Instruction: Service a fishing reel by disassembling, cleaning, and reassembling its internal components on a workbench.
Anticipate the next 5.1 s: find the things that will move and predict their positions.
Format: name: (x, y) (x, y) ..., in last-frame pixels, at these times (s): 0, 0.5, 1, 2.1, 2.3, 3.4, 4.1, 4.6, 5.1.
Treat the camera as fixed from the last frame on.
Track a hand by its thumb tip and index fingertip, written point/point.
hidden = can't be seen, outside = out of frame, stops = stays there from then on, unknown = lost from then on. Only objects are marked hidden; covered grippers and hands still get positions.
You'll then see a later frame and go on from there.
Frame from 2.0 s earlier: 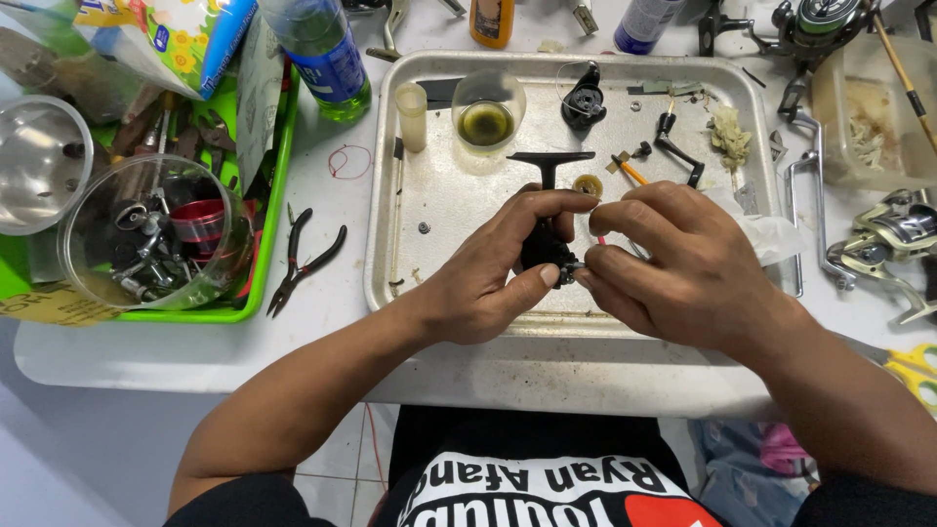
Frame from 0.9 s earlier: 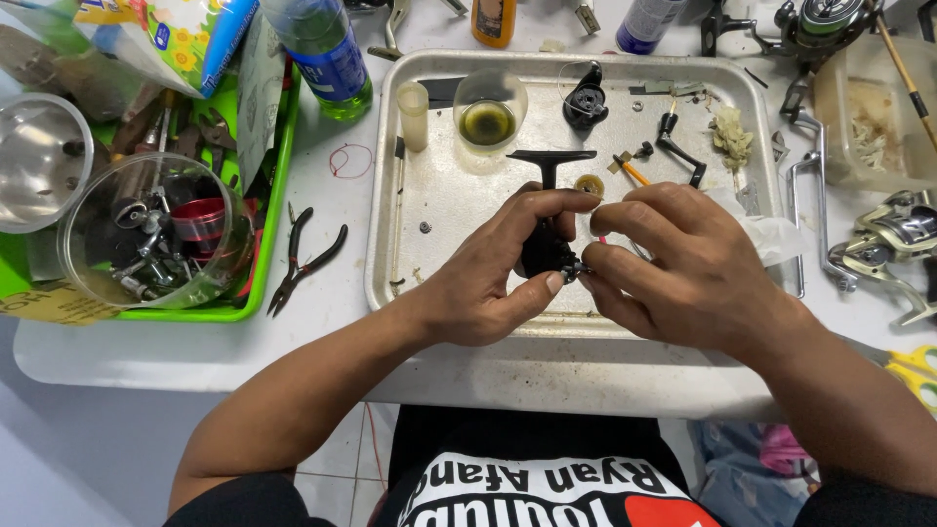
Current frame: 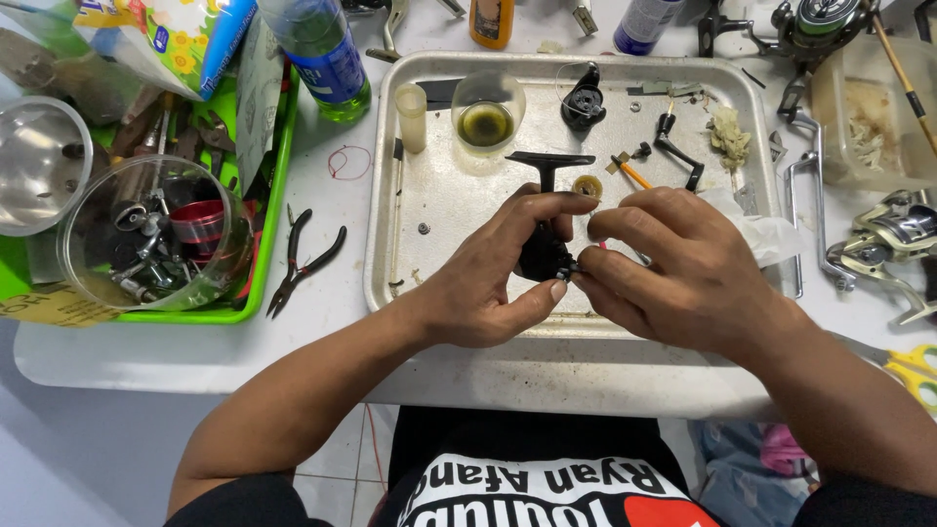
black fishing reel body: (545, 249) (546, 248) (547, 248) (548, 249) (550, 250) (548, 261) (550, 269) (538, 274) (537, 290)
left hand: (558, 285)/(588, 201) (562, 283)/(584, 208) (564, 274)/(581, 209) (563, 271)/(582, 210) (563, 272)/(582, 214) (568, 310)/(593, 261) (556, 311)/(587, 273) (543, 325)/(575, 223) (519, 271)/(588, 243)
right hand: (571, 272)/(592, 260) (572, 268)/(591, 253) (575, 267)/(594, 247) (576, 267)/(598, 250) (581, 263)/(596, 254) (598, 269)/(603, 259) (573, 293)/(587, 267) (576, 288)/(597, 250) (621, 225)/(603, 215)

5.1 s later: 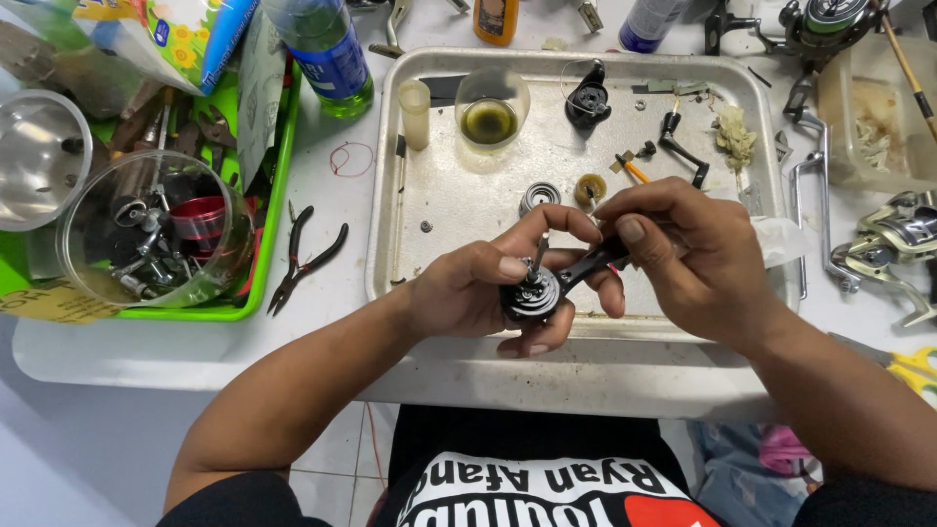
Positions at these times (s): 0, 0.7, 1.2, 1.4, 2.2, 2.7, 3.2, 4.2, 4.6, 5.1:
black fishing reel body: (542, 290) (564, 261) (569, 265) (569, 265) (570, 270) (570, 268) (570, 273) stops
left hand: (525, 270)/(594, 243) (572, 288)/(604, 238) (583, 297)/(620, 237) (584, 298)/(617, 233) (587, 302)/(621, 235) (585, 300)/(618, 231) (576, 294)/(602, 276) (584, 298)/(598, 285) (582, 303)/(600, 289) (585, 304)/(614, 270)
right hand: (628, 224)/(609, 214) (591, 243)/(608, 237) (600, 245)/(601, 259) (602, 246)/(600, 265) (605, 244)/(606, 259) (598, 252)/(608, 261) (594, 255)/(604, 249) (591, 258)/(610, 259) stops

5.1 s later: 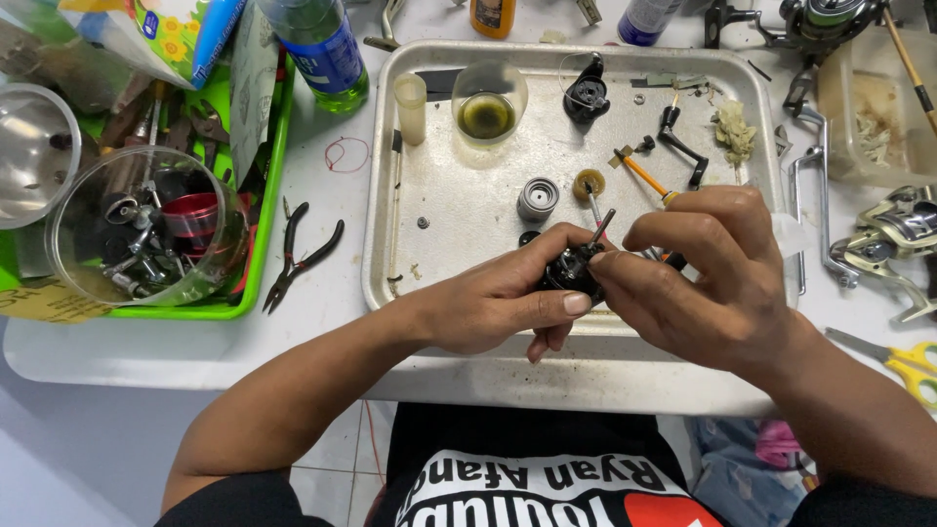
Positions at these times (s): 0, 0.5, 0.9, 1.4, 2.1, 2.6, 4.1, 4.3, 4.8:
black fishing reel body: (570, 274) (569, 273) (567, 273) (564, 269) (563, 265) (564, 264) (523, 246) (520, 257) (522, 269)
left hand: (582, 301)/(611, 266) (584, 300)/(612, 259) (584, 301)/(610, 254) (588, 299)/(614, 226) (586, 290)/(606, 217) (585, 289)/(601, 218) (573, 252)/(572, 217) (573, 254)/(578, 233) (576, 257)/(578, 240)
right hand: (595, 256)/(606, 258) (595, 254)/(608, 266) (590, 261)/(611, 260) (595, 251)/(609, 250) (595, 237)/(608, 241) (606, 223)/(615, 237) (606, 241)/(615, 227) (602, 240)/(611, 233) (587, 244)/(597, 232)

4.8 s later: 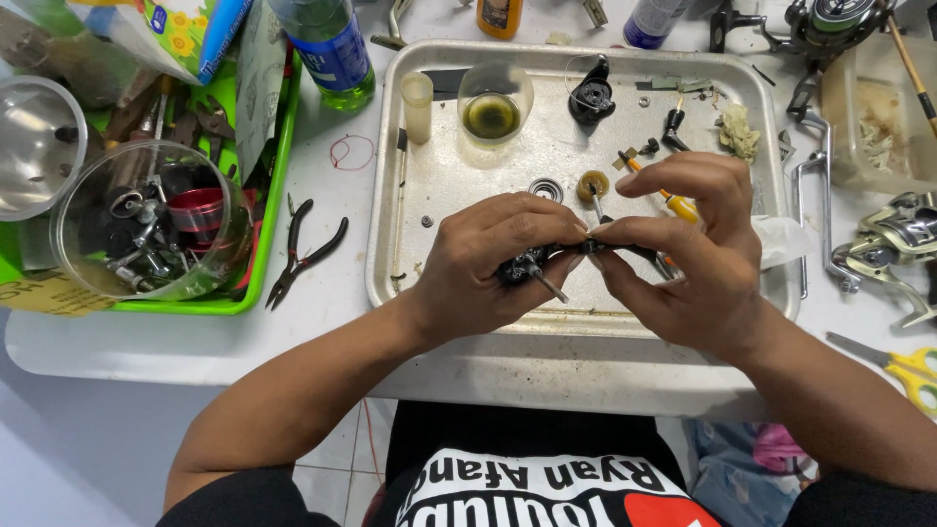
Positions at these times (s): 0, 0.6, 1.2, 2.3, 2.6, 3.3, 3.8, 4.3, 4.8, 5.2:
black fishing reel body: (527, 263) (529, 247) (533, 245) (537, 260) (539, 267) (534, 261) (538, 255) (531, 256) stops
small black ring bushing: (590, 246) (590, 249) (589, 249) (594, 257) (590, 259) (597, 268) (595, 262) (591, 260) (592, 256) (596, 254)
left hand: (580, 252)/(583, 235) (578, 258)/(583, 243) (580, 261)/(584, 244) (589, 268)/(598, 254) (592, 274)/(595, 254) (586, 277)/(600, 263) (588, 282)/(597, 253) (589, 282)/(590, 248) (591, 274)/(593, 239) (591, 271)/(597, 239)
right hand: (591, 240)/(602, 228) (600, 254)/(605, 235) (604, 248)/(603, 233) (609, 258)/(611, 244) (609, 261)/(612, 245) (614, 264)/(614, 253) (617, 254)/(620, 236) (597, 264)/(614, 242) (599, 248)/(610, 236) (602, 250)/(615, 238)

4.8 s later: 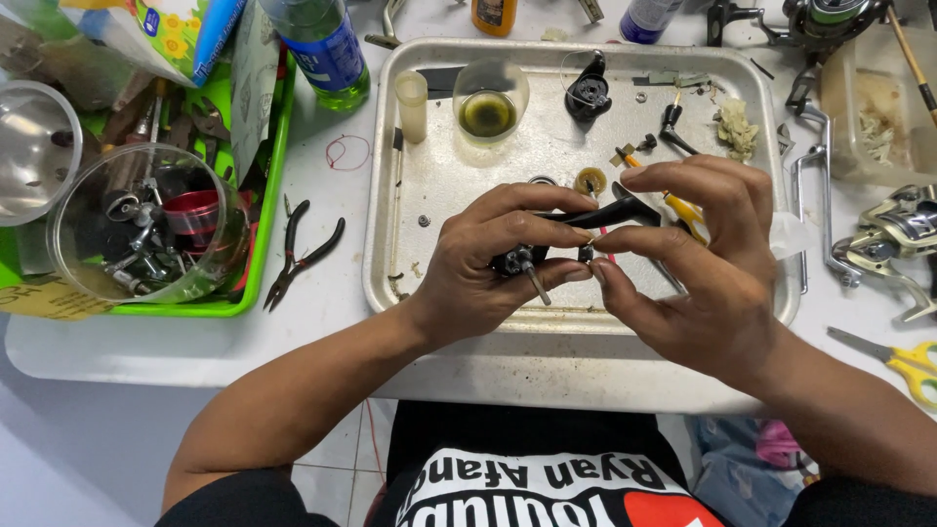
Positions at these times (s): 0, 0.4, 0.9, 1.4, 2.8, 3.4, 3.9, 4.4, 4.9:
black fishing reel body: (524, 255) (523, 256) (522, 256) (521, 253) (526, 254) (524, 255) (525, 258) (527, 250) (549, 252)
small black ring bushing: (586, 255) (590, 253) (588, 256) (584, 256) (583, 270) (583, 252) (583, 248) (586, 243) (602, 224)
left hand: (585, 273)/(586, 237) (585, 270)/(590, 237) (584, 275)/(589, 239) (582, 272)/(591, 245) (581, 290)/(587, 259) (581, 269)/(589, 237) (580, 257)/(585, 233) (589, 271)/(586, 226) (572, 285)/(590, 235)
right hand: (593, 247)/(604, 235) (596, 248)/(609, 236) (592, 253)/(607, 238) (603, 243)/(615, 234) (591, 269)/(604, 264) (595, 248)/(604, 233) (599, 247)/(598, 238) (600, 241)/(601, 236) (613, 219)/(614, 216)

